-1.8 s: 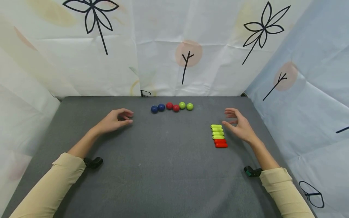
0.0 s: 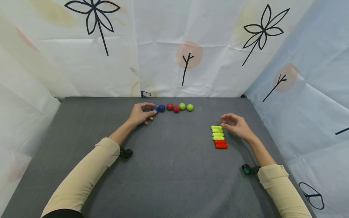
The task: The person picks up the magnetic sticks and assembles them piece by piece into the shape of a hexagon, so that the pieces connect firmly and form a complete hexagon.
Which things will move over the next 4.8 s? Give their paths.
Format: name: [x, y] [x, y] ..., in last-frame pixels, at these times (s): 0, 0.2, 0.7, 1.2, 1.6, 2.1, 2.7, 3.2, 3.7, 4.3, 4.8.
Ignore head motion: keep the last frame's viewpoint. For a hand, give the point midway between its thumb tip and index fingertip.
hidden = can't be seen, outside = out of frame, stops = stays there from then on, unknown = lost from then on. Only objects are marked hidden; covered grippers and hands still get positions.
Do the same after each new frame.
blue magnetic ball: [155, 110] [155, 110] [154, 118] [154, 130] [153, 144] [150, 150] stops
yellow magnetic stick: [216, 127] [216, 127] [216, 127] [216, 127] [216, 127] [216, 127] [215, 127] [214, 124] [196, 126] [171, 138] [157, 149]
left hand: [154, 109] [154, 110] [153, 117] [154, 131] [153, 144] [150, 151] [148, 153] stops
right hand: [221, 122] [221, 122] [221, 123] [221, 124] [221, 125] [218, 126] [219, 126] [217, 124] [200, 126] [175, 137] [161, 147]

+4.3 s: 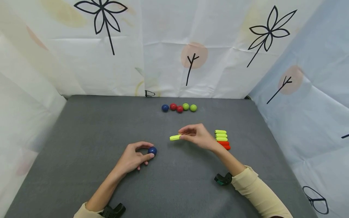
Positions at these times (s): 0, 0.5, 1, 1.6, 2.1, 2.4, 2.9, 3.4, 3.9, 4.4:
blue magnetic ball: [165, 108] [165, 108] [165, 108] [165, 108] [165, 108] [165, 108] [165, 108] [164, 109] [162, 113] [163, 115]
yellow magnetic stick: [175, 137] [161, 148] stops
left hand: [153, 152] [152, 152] [154, 151] [161, 150] stops
right hand: [179, 137] [164, 146] [164, 147] [162, 147] [166, 134] [169, 119] [165, 107] [162, 108] [161, 112] [162, 114]

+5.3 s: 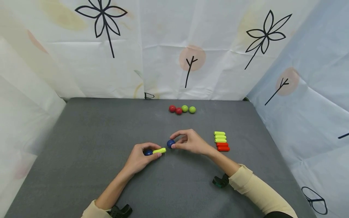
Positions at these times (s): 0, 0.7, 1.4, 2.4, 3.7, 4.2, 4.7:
blue magnetic ball: [171, 144] [169, 149] [166, 150] stops
yellow magnetic stick: [220, 133] [220, 133] [220, 133] hidden [219, 132] [212, 130] [194, 138]
right hand: [171, 144] [169, 150] [169, 151] [201, 131] [222, 132] [215, 131] [196, 139]

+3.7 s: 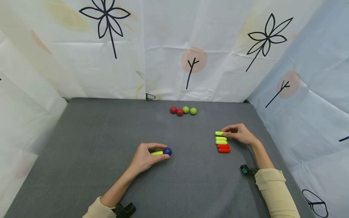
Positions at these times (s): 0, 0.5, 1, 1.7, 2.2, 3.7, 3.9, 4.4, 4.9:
blue magnetic ball: [167, 151] [167, 152] [167, 152] [166, 151] [164, 151] [160, 153] stops
yellow magnetic stick: [220, 133] [213, 132] [195, 139] [176, 148] [174, 148] [171, 151] stops
right hand: [222, 134] [216, 133] [197, 140] [178, 149] [176, 149] [174, 109] [173, 107] [170, 111] [170, 112]

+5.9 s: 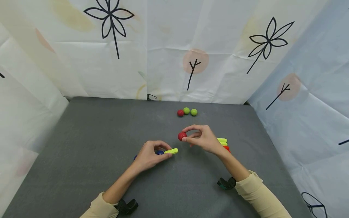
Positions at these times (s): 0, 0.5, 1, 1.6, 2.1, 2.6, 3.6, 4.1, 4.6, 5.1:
red magnetic ball: [182, 136] [182, 148] [181, 148] [179, 150] [177, 151] stops
yellow magnetic stick: [222, 140] [222, 140] [222, 140] [222, 140] [222, 140] [222, 140] [221, 140] [217, 137] [197, 144] [186, 150]
right hand: [182, 137] [182, 149] [181, 150] [180, 151] [183, 150] [203, 140] [224, 140] [220, 138] [201, 145] [190, 151]

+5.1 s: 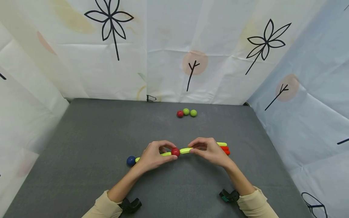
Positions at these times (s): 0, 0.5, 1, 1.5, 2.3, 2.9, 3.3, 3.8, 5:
blue magnetic ball: [131, 161] [128, 162] [124, 163] [125, 163] [125, 163] [124, 163] [124, 163] [124, 163] [121, 162]
red magnetic ball: [176, 152] [172, 153] [168, 153] stops
red magnetic ball: [180, 114] [180, 114] [180, 114] [180, 114] [181, 116] [180, 118] [181, 117] [188, 129] [189, 151]
yellow magnetic stick: [186, 151] [182, 152] [179, 151] [180, 152] [180, 152] [179, 152] [180, 152] [180, 152] [177, 152]
right hand: [189, 151] [185, 152] [183, 148] [182, 119] [179, 115] [179, 118] [180, 118] [187, 131] [188, 152]

